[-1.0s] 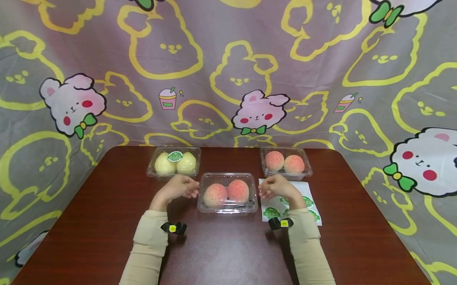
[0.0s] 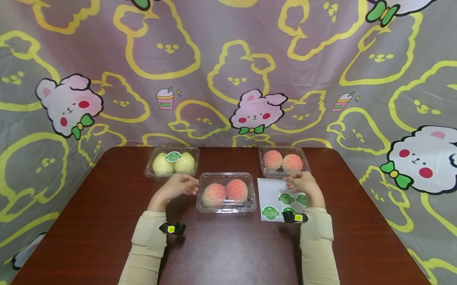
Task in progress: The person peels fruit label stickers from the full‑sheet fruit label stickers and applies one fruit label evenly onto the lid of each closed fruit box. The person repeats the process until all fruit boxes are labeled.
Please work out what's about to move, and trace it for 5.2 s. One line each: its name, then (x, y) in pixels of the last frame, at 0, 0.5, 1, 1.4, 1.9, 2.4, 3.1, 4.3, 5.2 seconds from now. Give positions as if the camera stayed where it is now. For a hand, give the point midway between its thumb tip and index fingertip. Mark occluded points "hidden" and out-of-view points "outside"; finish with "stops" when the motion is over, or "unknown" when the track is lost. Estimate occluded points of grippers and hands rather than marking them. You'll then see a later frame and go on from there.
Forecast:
white sheet of green fruit labels: (286, 200) (286, 200) (286, 200) (287, 200) (287, 200) (285, 201) (288, 195) (283, 163) (270, 158)
round green fruit label sticker: (286, 199) (286, 199) (286, 199) (286, 199) (285, 200) (284, 202) (288, 195) (284, 168) (272, 162)
left hand: (198, 184) (197, 183) (197, 183) (197, 183) (198, 183) (197, 183) (197, 182) (200, 177) (206, 173)
right hand: (286, 182) (295, 187) (299, 191) (294, 189) (295, 190) (295, 190) (299, 183) (304, 163) (290, 156)

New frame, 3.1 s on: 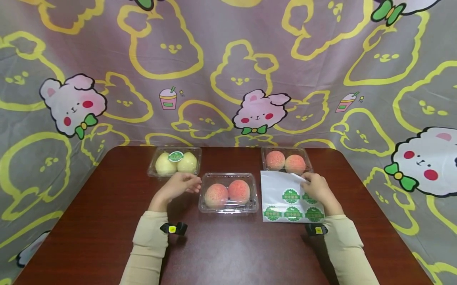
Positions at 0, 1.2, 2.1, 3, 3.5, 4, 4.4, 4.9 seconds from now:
white sheet of green fruit labels: (291, 196) (286, 164) (273, 158) (254, 160) (248, 163) (248, 163) (246, 169) (239, 165)
round green fruit label sticker: (291, 196) (287, 168) (275, 162) (257, 167) (250, 172) (250, 174) (248, 172) (241, 161)
left hand: (199, 182) (203, 177) (208, 173) (213, 166) (217, 167) (221, 171) (217, 168) (211, 162)
right hand: (302, 184) (307, 163) (293, 157) (274, 161) (268, 165) (268, 165) (269, 163) (270, 162)

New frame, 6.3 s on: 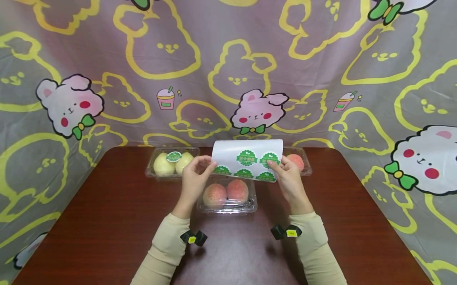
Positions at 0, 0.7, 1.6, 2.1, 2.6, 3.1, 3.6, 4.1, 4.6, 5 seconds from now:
white sheet of green fruit labels: (247, 160) (245, 161) (243, 164) (241, 165) (240, 165) (240, 166) (239, 166) (237, 166) (234, 163) (233, 162)
round green fruit label sticker: (247, 158) (243, 159) (234, 163) (232, 166) (230, 167) stops
left hand: (213, 162) (216, 162) (221, 163) stops
right hand: (268, 159) (264, 160) (255, 164) (253, 165) (252, 166) (251, 166) (250, 167) stops

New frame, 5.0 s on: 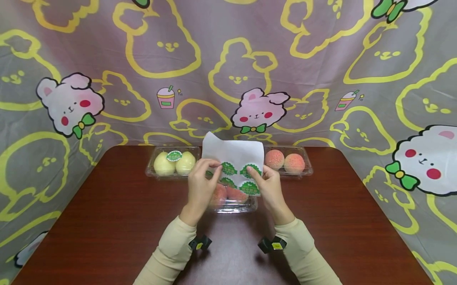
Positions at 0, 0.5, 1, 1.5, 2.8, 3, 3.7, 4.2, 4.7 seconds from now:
white sheet of green fruit labels: (233, 162) (236, 164) (237, 162) (238, 162) (242, 162) (242, 162) (244, 162) (249, 164) (249, 167)
round green fruit label sticker: (228, 169) (232, 169) (236, 170) (238, 169) (241, 171) stops
left hand: (220, 166) (224, 168) (227, 169) (228, 170) (234, 175) (234, 176) (235, 177) (234, 177) (232, 176)
right hand: (248, 168) (252, 166) (255, 165) (256, 164) (262, 162) (263, 162) (264, 161) stops

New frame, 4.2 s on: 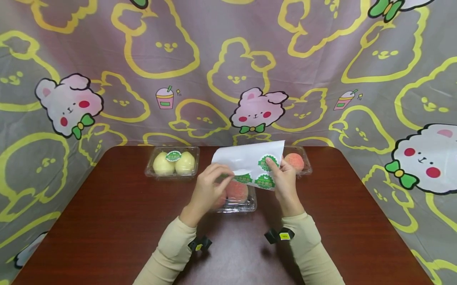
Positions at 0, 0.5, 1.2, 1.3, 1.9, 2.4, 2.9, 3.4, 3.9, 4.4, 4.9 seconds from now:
white sheet of green fruit labels: (248, 164) (248, 166) (242, 169) (238, 169) (215, 172) (192, 179) (175, 190) (164, 194) (158, 201) stops
round green fruit label sticker: (241, 173) (239, 172) (227, 162) (224, 162) (198, 153) (180, 153) (158, 151) (122, 152) (123, 153) (127, 153) (137, 153)
left hand: (233, 177) (231, 175) (217, 168) (213, 166) (188, 159) (169, 160) (147, 159) (112, 162) (113, 163) (118, 162) (126, 161)
right hand: (266, 158) (265, 159) (259, 161) (256, 162) (230, 167) (209, 170) (196, 176) (183, 181) (177, 191) (183, 187) (181, 183)

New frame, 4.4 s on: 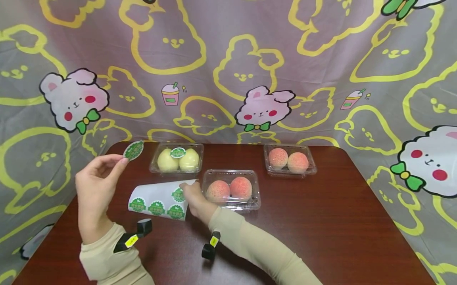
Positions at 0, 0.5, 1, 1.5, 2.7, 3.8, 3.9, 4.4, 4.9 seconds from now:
round green fruit label sticker: (134, 150) (144, 150) (164, 154) (178, 157) (213, 165) (224, 172) (225, 173) (228, 176) (229, 178)
left hand: (124, 159) (133, 158) (153, 159) (169, 160) (204, 167) (215, 172) (216, 172) (220, 174) (222, 176)
right hand: (187, 184) (185, 180) (191, 177) (201, 175) (234, 172) (260, 175) (260, 176) (260, 180) (258, 185)

